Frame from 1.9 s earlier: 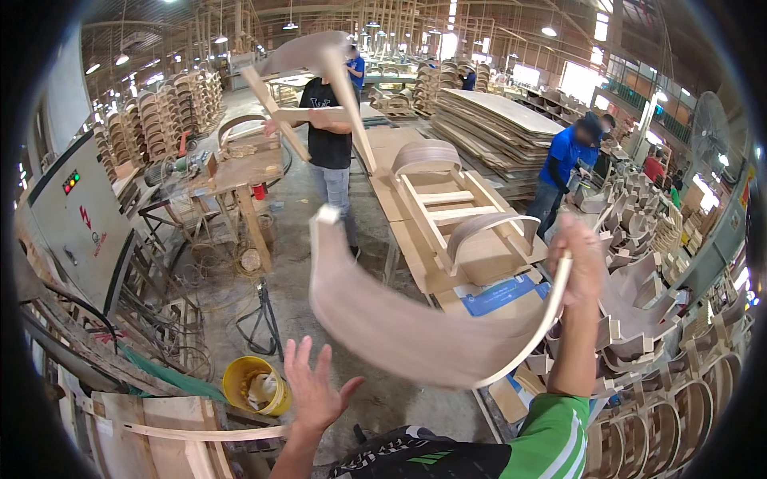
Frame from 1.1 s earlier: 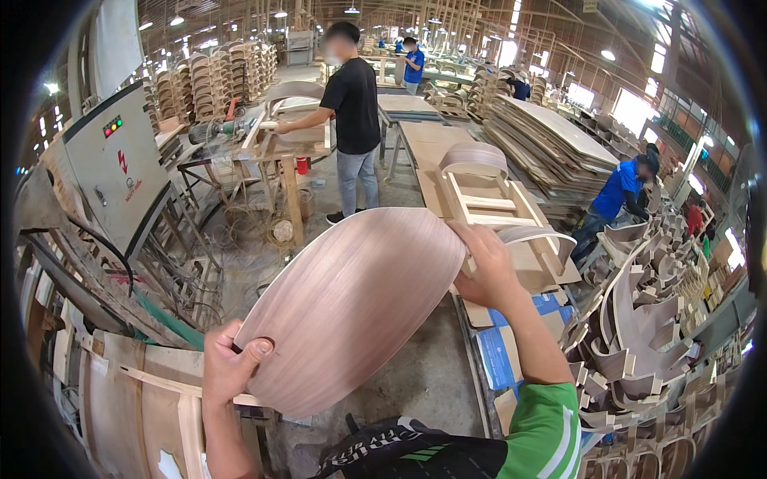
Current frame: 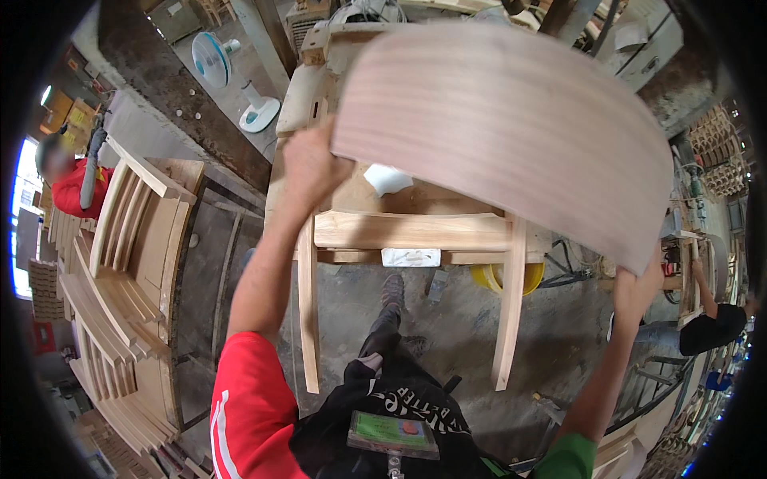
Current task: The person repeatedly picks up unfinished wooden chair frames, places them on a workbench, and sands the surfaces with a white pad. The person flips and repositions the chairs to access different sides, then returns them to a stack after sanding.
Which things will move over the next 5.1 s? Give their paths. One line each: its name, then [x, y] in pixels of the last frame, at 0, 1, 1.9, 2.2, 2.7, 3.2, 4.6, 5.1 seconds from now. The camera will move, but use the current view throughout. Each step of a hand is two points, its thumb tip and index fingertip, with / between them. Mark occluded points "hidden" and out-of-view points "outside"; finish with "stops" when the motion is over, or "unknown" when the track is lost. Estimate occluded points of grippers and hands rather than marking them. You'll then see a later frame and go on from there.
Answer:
curved wooden backrest panel: [503, 126] [453, 96] [515, 91] [514, 85] [513, 81] [500, 81] [424, 61] [427, 14]
wooden chair frame with crossbar: [410, 230] [410, 230] [410, 230] [410, 230] [410, 230] [410, 230] [417, 228] [426, 168]
left hand: [351, 142]/[345, 120] [310, 89]/[303, 79] [309, 92]/[293, 84] [308, 91]/[294, 84] [301, 94]/[286, 90] [302, 97]/[284, 92] [297, 224]/[286, 226] [315, 304]/[321, 310]
right hand: [632, 247]/[642, 227] [530, 124]/[543, 110] [525, 101]/[534, 91] [522, 94]/[530, 86] [513, 105]/[516, 112] [517, 110]/[519, 115] [516, 271]/[530, 251] [524, 307]/[521, 313]

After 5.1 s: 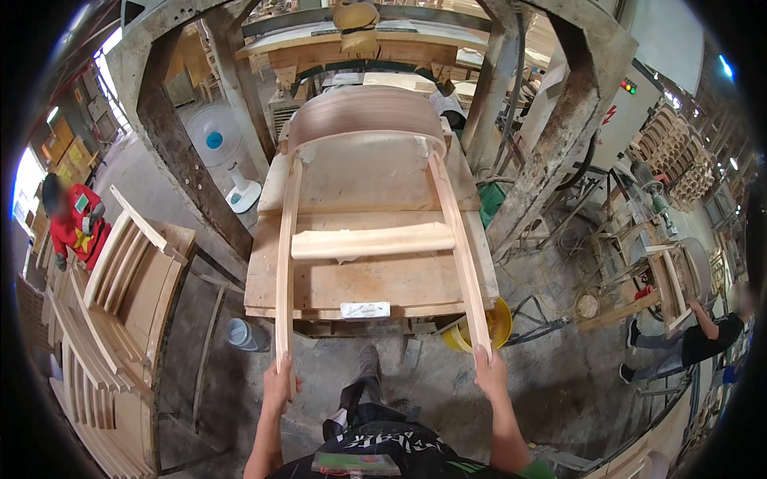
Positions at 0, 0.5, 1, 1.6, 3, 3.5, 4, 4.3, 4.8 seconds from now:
curved wooden backrest panel: [366, 113] [363, 91] [346, 86] [343, 92] [355, 103] stops
wooden chair frame with crossbar: [373, 241] [366, 194] [362, 181] stops
left hand: [286, 356]/[293, 364] [283, 290]/[289, 302] [283, 273]/[288, 284] stops
right hand: [478, 349]/[480, 357] [463, 290]/[462, 302] [456, 273]/[456, 285] [457, 276]/[458, 287] [462, 272]/[461, 287] [458, 277]/[460, 289] stops

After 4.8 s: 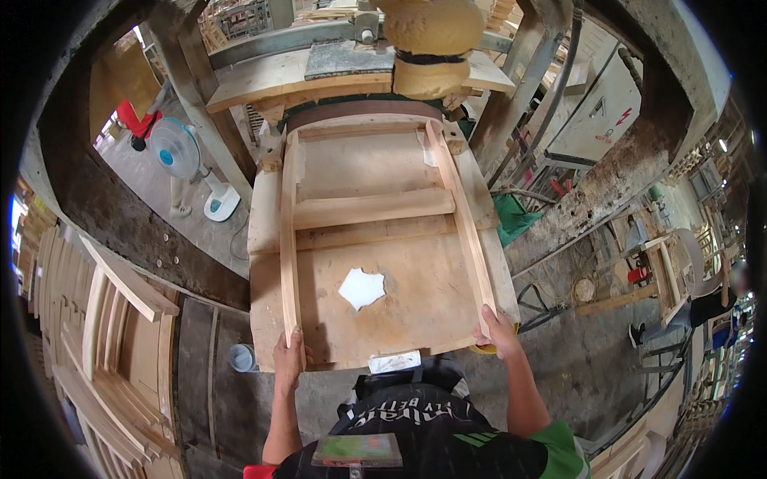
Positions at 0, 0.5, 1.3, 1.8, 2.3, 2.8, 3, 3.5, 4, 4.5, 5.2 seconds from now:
curved wooden backrest panel: [362, 109] [392, 108] [396, 104] [403, 103] [373, 109] [379, 108] [378, 111] [383, 116] [379, 126] [377, 203] [397, 245]
wooden chair frame with crossbar: [374, 207] [379, 207] [378, 204] [377, 205] [375, 208] [376, 211] [376, 220] [376, 237] [377, 261] [393, 339] [365, 343]
left hand: [297, 328]/[303, 335] [288, 320]/[304, 330] [287, 319]/[300, 335] [288, 320]/[303, 337] [290, 320]/[303, 334] [275, 324]/[292, 338] [268, 337]/[286, 350] [249, 361]/[274, 377] [278, 392]/[297, 401] [333, 462]/[331, 460] [347, 332]/[328, 308]
right hand: [484, 307]/[478, 316] [483, 305]/[470, 305] [485, 299]/[474, 309] [486, 299]/[475, 309] [487, 296]/[474, 304] [491, 302]/[476, 312] [496, 316]/[480, 326] [502, 345]/[483, 355] [496, 369]/[483, 372] [497, 414]/[509, 407] [369, 292]/[370, 285]

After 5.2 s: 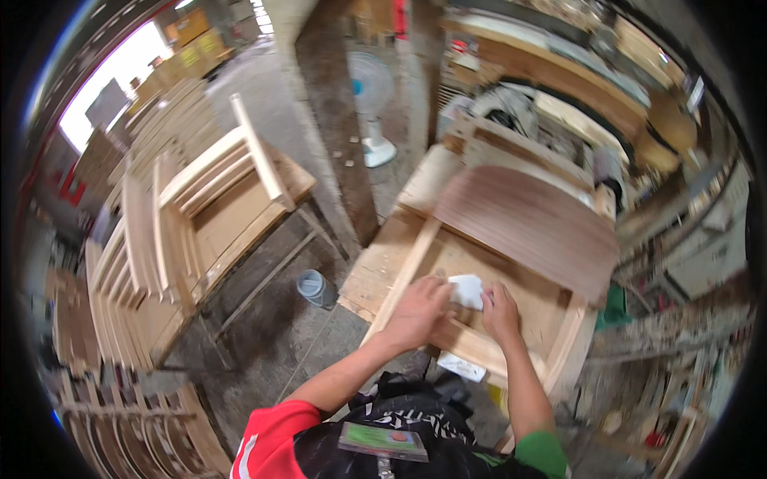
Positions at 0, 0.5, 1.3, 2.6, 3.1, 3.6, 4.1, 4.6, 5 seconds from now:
white foam pad: [466, 291] [508, 343] [427, 269] [429, 268] [433, 266] [431, 270] [437, 272] [442, 274] [440, 281]
small white foam scrap: hidden [519, 340] hidden hidden hidden [477, 246] [632, 312] hidden hidden
left hand: [452, 314]/[453, 284] [496, 356]/[498, 351] [431, 262]/[423, 261] [430, 264]/[424, 262] [436, 264]/[428, 261] [432, 264]/[428, 260] [438, 264]/[433, 260] [438, 269]/[437, 264] [441, 274]/[440, 268]
right hand: [484, 296]/[487, 291] [529, 326]/[525, 326] [466, 223]/[462, 224] [450, 198]/[455, 188] [454, 202]/[453, 194] [483, 249]/[477, 243] [637, 313]/[643, 304] [465, 286]/[469, 271] [449, 274]/[448, 272]

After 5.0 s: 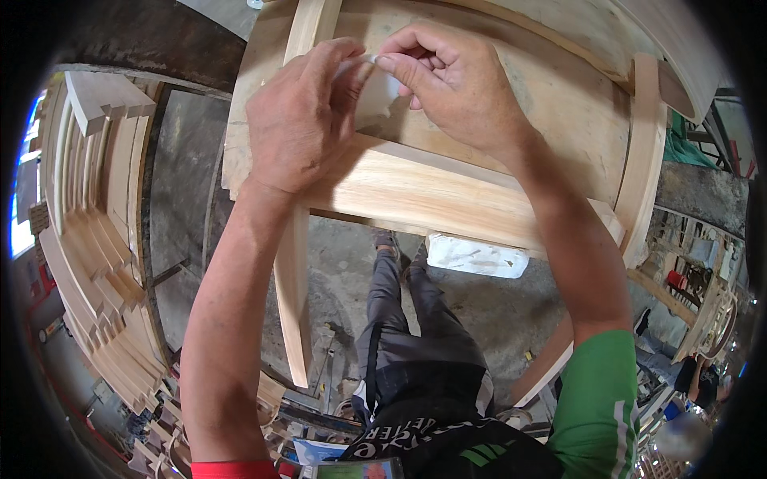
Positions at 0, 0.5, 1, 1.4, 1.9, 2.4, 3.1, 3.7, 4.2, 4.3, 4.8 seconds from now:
curved wooden backrest panel: [671, 42] [671, 42] [671, 42] [671, 42] [671, 42] [671, 42] [671, 42] [671, 42] [671, 42] [671, 42] outside
wooden chair frame with crossbar: [437, 195] [437, 195] [437, 195] [437, 195] [437, 195] [437, 195] [437, 195] [437, 195] [437, 195] [437, 195] [507, 184]
white foam pad: [374, 86] [366, 78] [378, 82] [381, 78] [381, 80] [377, 79] [372, 84] [366, 92] [371, 89] [369, 92] [393, 91]
left hand: [365, 68]/[356, 56] [358, 76]/[354, 74] [362, 70]/[357, 61] [366, 70]/[359, 60] [365, 74]/[358, 61] [364, 72]/[357, 65] [362, 78]/[351, 70] [354, 81]/[347, 62] [366, 79]/[359, 63] [363, 80]/[356, 64] [402, 84]/[401, 73]
right hand: [384, 62]/[381, 60] [374, 45]/[370, 57] outside outside outside outside outside [539, 75]/[517, 69] [711, 144]/[708, 139] [700, 146]/[698, 137] [588, 312]/[561, 312]

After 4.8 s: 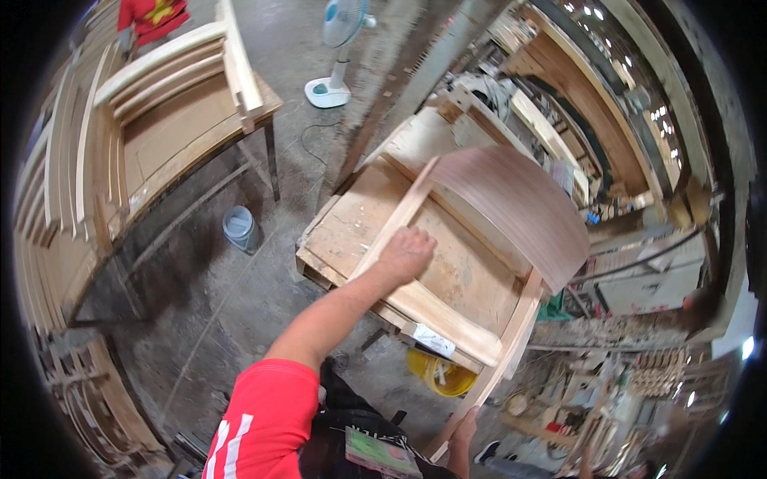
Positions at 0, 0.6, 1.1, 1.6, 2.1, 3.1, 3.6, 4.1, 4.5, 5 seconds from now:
curved wooden backrest panel: [518, 206] [516, 205] [518, 208] [518, 208] [518, 208] [504, 207] stops
white foam pad: [424, 256] [441, 263] [446, 348] [453, 378] [467, 298] [451, 290] stops
left hand: [424, 252]/[425, 247] [443, 254]/[443, 250] [458, 344]/[460, 337] [464, 372]/[470, 365] [470, 287]/[474, 272] [434, 168]/[428, 169] [430, 165]/[431, 163] [432, 164]/[431, 162] [440, 155]/[437, 153] [408, 154]/[409, 153]
right hand: [478, 405]/[457, 409] [477, 399]/[487, 400] [451, 357]/[447, 353] [462, 369]/[460, 371] [514, 322]/[508, 319] [533, 189]/[544, 179] [522, 192]/[534, 180] stops

